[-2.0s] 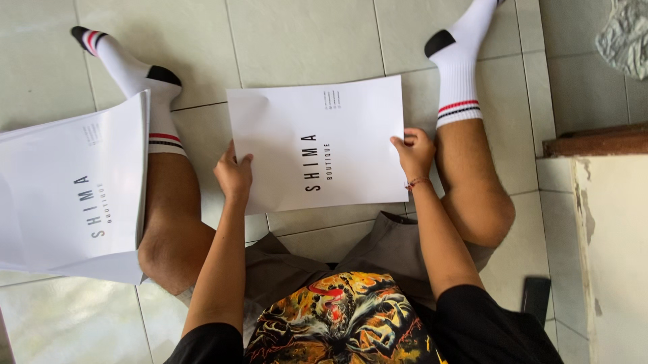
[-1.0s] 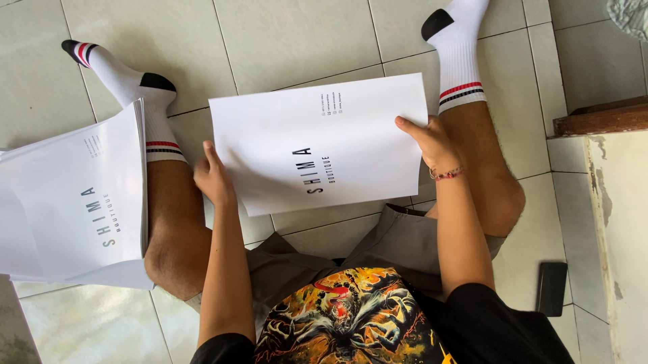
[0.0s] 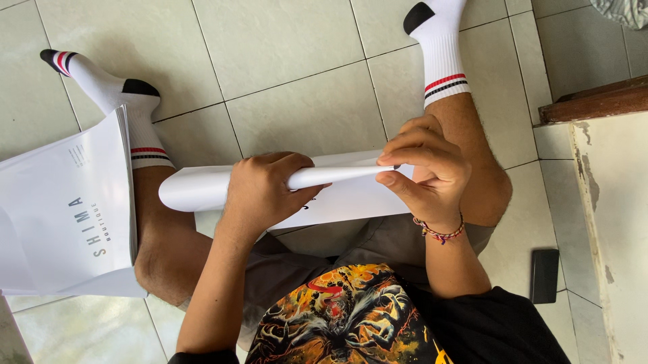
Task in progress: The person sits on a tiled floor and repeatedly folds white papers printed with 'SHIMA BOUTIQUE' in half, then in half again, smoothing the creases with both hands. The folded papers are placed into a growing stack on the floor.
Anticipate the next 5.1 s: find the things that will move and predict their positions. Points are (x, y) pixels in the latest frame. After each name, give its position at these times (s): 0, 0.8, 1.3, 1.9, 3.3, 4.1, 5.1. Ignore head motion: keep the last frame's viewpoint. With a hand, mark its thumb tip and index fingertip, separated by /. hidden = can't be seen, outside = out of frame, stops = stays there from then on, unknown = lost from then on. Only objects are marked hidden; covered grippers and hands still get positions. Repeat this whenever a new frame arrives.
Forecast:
white SHIMA BOUTIQUE paper: (299, 187) (307, 186) (343, 151) (319, 106) (300, 119) (317, 119) (335, 122)
left hand: (318, 183)/(309, 171) (354, 174)/(364, 170) (278, 163)/(280, 155) (260, 190)/(260, 176) (283, 170)/(222, 160) (299, 191)/(248, 174) (271, 97)/(252, 75)
right hand: (377, 176)/(380, 162) (410, 161)/(414, 154) (409, 137)/(452, 113) (333, 209)/(326, 184) (360, 110)/(368, 77) (303, 198)/(303, 170) (308, 172)/(309, 147)

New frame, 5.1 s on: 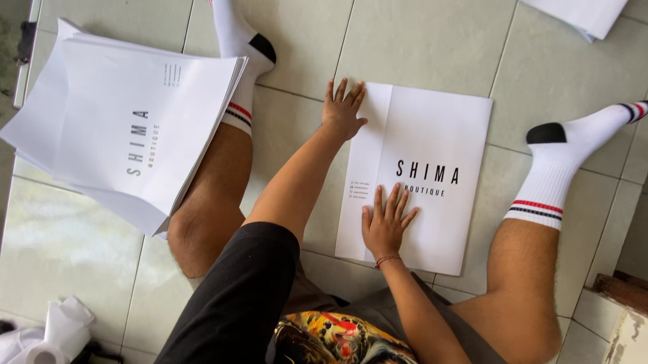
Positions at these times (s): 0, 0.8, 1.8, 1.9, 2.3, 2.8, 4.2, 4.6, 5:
white SHIMA BOUTIQUE paper: (415, 178) (410, 184) (415, 199) (409, 197) (411, 196) (409, 195) (397, 173) (388, 177) (388, 176)
left hand: (369, 121)/(363, 91) (324, 263)/(352, 213) (359, 205)/(347, 190) (354, 205)/(346, 191) (350, 206)/(346, 195) (342, 205)/(344, 198) (368, 212)/(365, 187) (369, 219)/(371, 192) (369, 217)/(371, 191)
right hand: (364, 208)/(379, 187) (369, 202)/(384, 182) (372, 169)/(378, 148) (369, 166)/(375, 145) (368, 169)/(373, 148) (391, 128)/(396, 106) (380, 222)/(389, 198) (423, 143)/(435, 122) (412, 162)/(422, 136)

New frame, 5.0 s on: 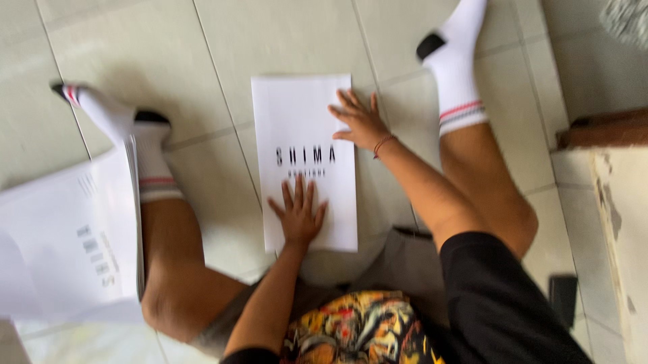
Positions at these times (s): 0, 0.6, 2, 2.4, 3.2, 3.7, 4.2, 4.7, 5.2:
white SHIMA BOUTIQUE paper: (306, 164) (305, 168) (239, 11) (239, 11) hidden hidden hidden hidden hidden
white SHIMA BOUTIQUE paper: (67, 233) (67, 233) (133, 258) (219, 230) (308, 159) (315, 172) (320, 175) (288, 185) (291, 225)
left hand: (324, 204)/(312, 181) (327, 206)/(313, 183) (190, 295)/(185, 290) (115, 301)/(75, 312) (196, 202)/(176, 197) (239, 196)/(226, 189) (229, 190)/(235, 194) (321, 226)/(283, 153) (317, 231)/(303, 215)
right hand: (333, 136)/(328, 109) (340, 255)/(335, 204) (208, 228)/(206, 211) (271, 193)/(259, 143) (401, 133)/(408, 111) (389, 149)/(393, 138) (390, 145)/(391, 144) (346, 206)/(363, 211) (384, 237)/(390, 208)

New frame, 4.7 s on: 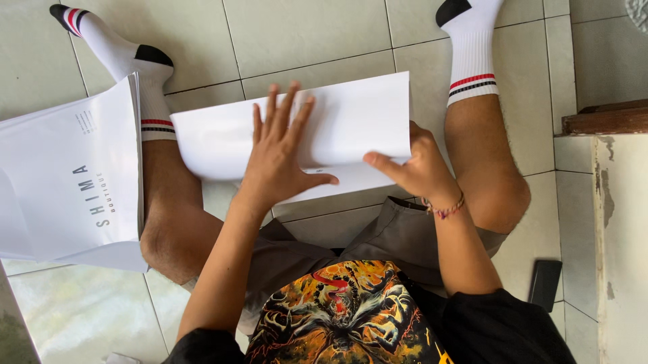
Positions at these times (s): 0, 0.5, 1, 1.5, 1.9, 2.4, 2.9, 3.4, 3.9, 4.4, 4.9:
white SHIMA BOUTIQUE paper: (299, 136) (304, 174) (312, 175) (326, 189) (339, 165) (338, 82) (325, 96) (323, 103) (315, 97) (314, 99) (319, 95)
left hand: (330, 176)/(302, 94) (329, 175)/(317, 156) (377, 209)/(350, 154) (381, 180)/(381, 178) (327, 143)/(261, 182) (269, 164)/(269, 160) (288, 167)/(264, 152) (284, 150)/(248, 142) (292, 153)/(234, 133) stops
right hand: (362, 150)/(377, 159) (402, 173)/(411, 145) (402, 174)/(404, 168) (430, 164)/(425, 164) (414, 151)/(435, 115) (397, 170)/(370, 152) (286, 155)/(273, 135) (311, 161)/(300, 142) (354, 126)/(353, 100) (384, 84)/(391, 57) (330, 209)/(337, 159)

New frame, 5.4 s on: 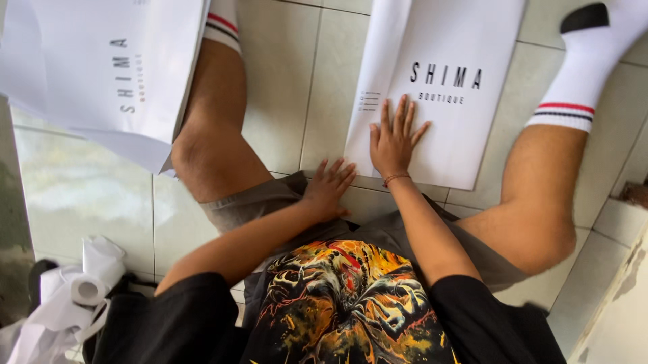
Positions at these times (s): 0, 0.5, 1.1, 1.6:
left hand: (349, 215)/(351, 171) (373, 76)/(371, 38) (365, 73)/(376, 33) (342, 186)/(360, 138)
right hand: (370, 128)/(383, 103) (375, 129)/(389, 105) (376, 127)/(389, 102) (396, 127)/(416, 103)

